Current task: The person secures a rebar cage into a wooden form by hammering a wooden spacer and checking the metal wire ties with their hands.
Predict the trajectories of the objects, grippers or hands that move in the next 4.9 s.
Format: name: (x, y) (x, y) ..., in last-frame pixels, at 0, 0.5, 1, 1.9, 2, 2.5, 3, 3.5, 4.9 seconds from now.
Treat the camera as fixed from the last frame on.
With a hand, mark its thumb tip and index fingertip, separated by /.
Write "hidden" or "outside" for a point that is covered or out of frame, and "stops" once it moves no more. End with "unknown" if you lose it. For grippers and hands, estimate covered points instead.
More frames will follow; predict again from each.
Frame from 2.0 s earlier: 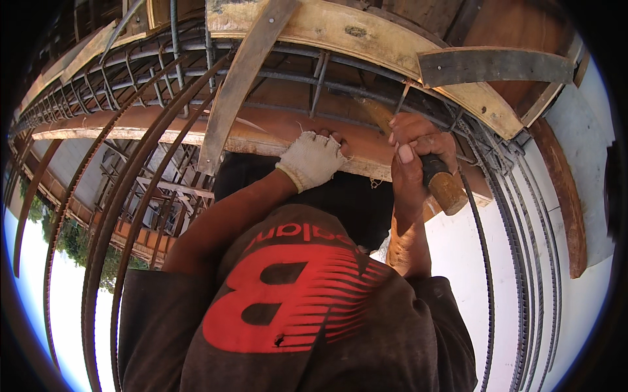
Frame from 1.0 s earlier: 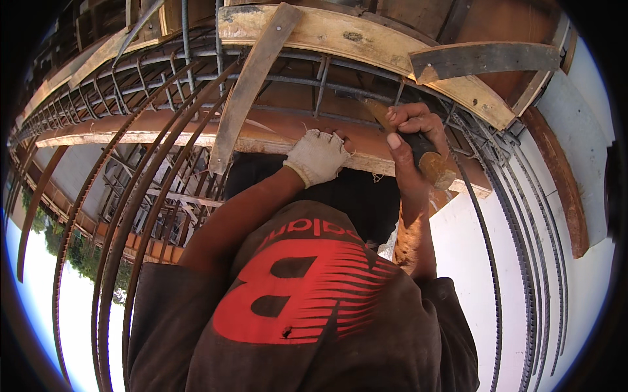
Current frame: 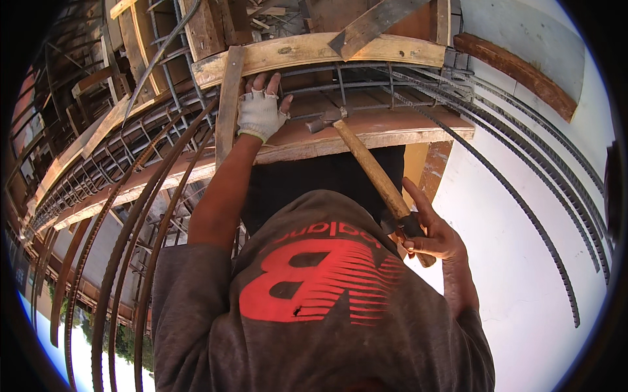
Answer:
wooden-handled ball-peen hammer: (378, 178) (413, 180) (416, 163) hidden hidden hidden hidden hidden hidden
right hand: (405, 244)/(405, 184) (403, 177)/(405, 176) (411, 169)/(416, 155) (367, 100)/(365, 95) (362, 100)/(362, 97) (341, 102)/(345, 95) (326, 87)/(312, 76) (300, 85)/(292, 72) (282, 89)/(277, 90)

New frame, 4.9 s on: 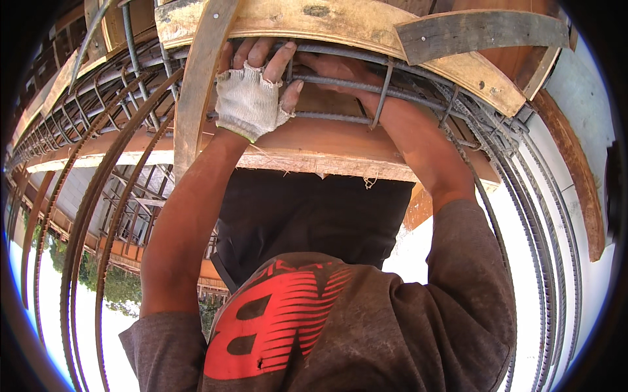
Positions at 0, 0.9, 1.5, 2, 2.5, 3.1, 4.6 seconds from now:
wooden-handled ball-peen hammer: hidden hidden (375, 73) (371, 81) (369, 86) (372, 87) (368, 94)
left hand: (297, 81)/(291, 44) (297, 82)/(293, 44) (298, 82)/(294, 44) (295, 87)/(291, 47) (298, 86)/(294, 47) (297, 88)/(292, 47) (297, 96)/(291, 58)
right hand: (293, 61)/(286, 58) (302, 67)/(293, 59) (343, 58)/(347, 39) (337, 77)/(341, 56) (334, 99)/(338, 80) (332, 87)/(340, 62) (344, 81)/(344, 75)

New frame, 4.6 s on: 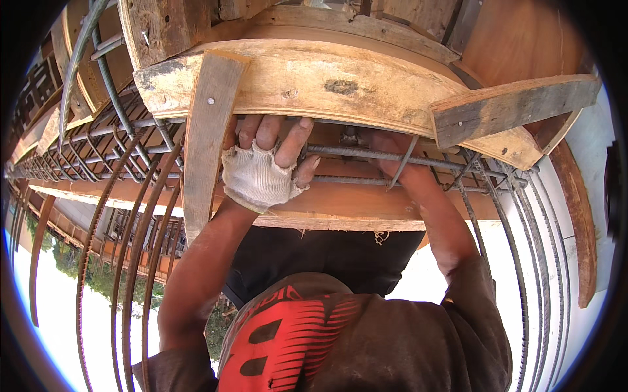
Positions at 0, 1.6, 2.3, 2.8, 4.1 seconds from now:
right hand: (358, 131)/(357, 119) (351, 142)/(356, 116) (357, 141)/(357, 116) (349, 143)/(351, 117) (355, 141)/(357, 119)

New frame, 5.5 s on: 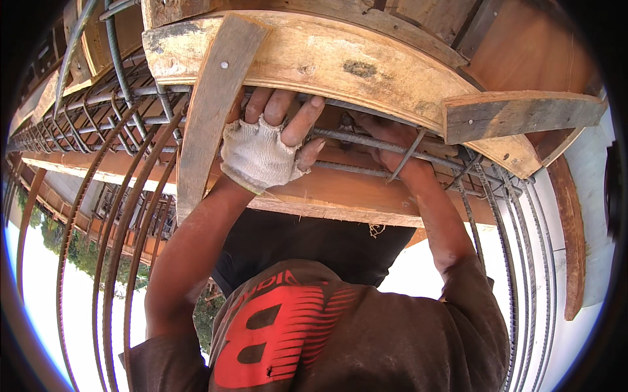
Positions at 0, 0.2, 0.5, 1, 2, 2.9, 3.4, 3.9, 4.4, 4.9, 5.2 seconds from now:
wooden-handled ball-peen hammer: (381, 133) (384, 142) (381, 137) (383, 141) (384, 103) (372, 104) (401, 99) (381, 95) (391, 110) (404, 129) (412, 142)
left hand: (316, 146)/(316, 107) (317, 147)/(316, 108) (317, 148)/(318, 109) (312, 145)/(314, 105) (312, 127)/(314, 87) (281, 224)/(278, 199) (192, 275)/(180, 253) unknown
right hand: (368, 138)/(353, 111) (365, 142)/(361, 110) (355, 137)/(356, 115) (365, 143)/(355, 111) (386, 114)/(382, 99) (365, 101)/(368, 94) (395, 97)/(398, 86) (372, 96)/(375, 96) (391, 110)/(393, 97) (406, 135)/(407, 124) (406, 144)/(405, 131)

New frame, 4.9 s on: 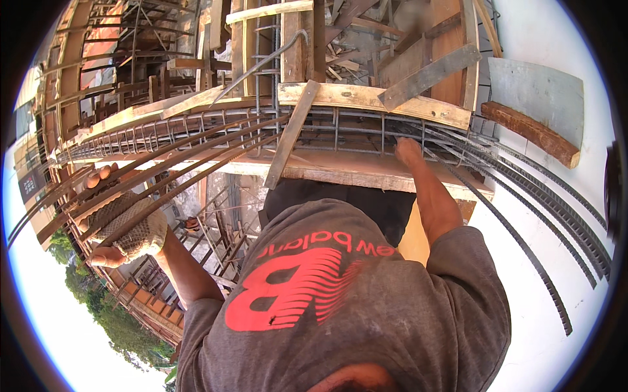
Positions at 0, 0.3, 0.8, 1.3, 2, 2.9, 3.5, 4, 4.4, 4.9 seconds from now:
wooden-handled ball-peen hammer: (394, 141) (398, 144) (407, 158) (411, 195) (400, 125) (393, 134) (380, 170) (370, 175) (394, 169) (400, 163)
flat wooden spacer slat: (292, 133) (292, 133) (292, 133) (292, 133) (292, 133) (310, 130) (298, 126) (321, 137) (340, 126) (340, 120)
left hand: (97, 271)/(79, 196) (97, 272)/(79, 201) (92, 232)/(84, 173) (101, 241)/(99, 164) (101, 217)/(90, 157) (311, 181)/(304, 177) (290, 175)/(279, 176) (332, 175)/(334, 183) (370, 165)/(372, 169) (366, 159)/(371, 143)
right hand: (398, 147)/(398, 143) (395, 145)/(392, 139) (414, 166)/(413, 162) (439, 221)/(438, 211) (422, 165)/(422, 146) (389, 150)/(395, 144) (373, 176)/(377, 166) (368, 185)/(369, 176) (383, 170)/(387, 165) (389, 157)/(394, 150)

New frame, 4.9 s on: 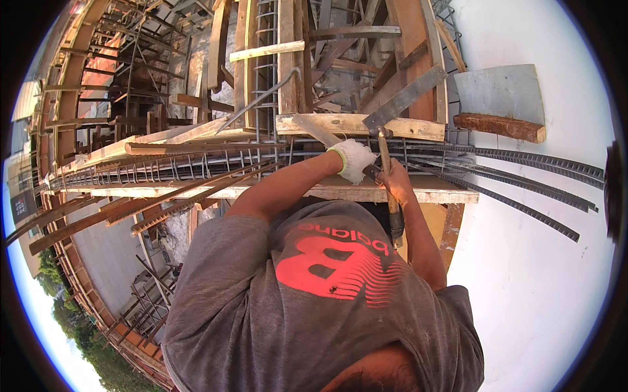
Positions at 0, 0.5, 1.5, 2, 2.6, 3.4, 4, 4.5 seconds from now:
wooden-handled ball-peen hammer: (389, 178) (385, 172) (414, 139) (463, 74) (405, 131) (397, 89) (369, 77) (333, 99)
flat wooden spacer slat: (334, 144) (330, 143) (329, 120) (343, 109) (322, 149) (327, 153) (318, 148) (316, 150)
left hand: (358, 176)/(362, 163) (354, 173)/(358, 162) (287, 55)/(328, 60) (325, 31)/(356, 50) (321, 92)/(335, 104) (325, 150)/(330, 166) (317, 149)/(322, 160) (314, 150)/(320, 162)
right hand: (379, 174)/(383, 167) (374, 172)/(379, 162) (407, 146)/(414, 130) (450, 72)/(462, 70) (392, 130)/(399, 133) (380, 96)/(406, 65) (359, 79)/(374, 47) (330, 106)/(325, 77)

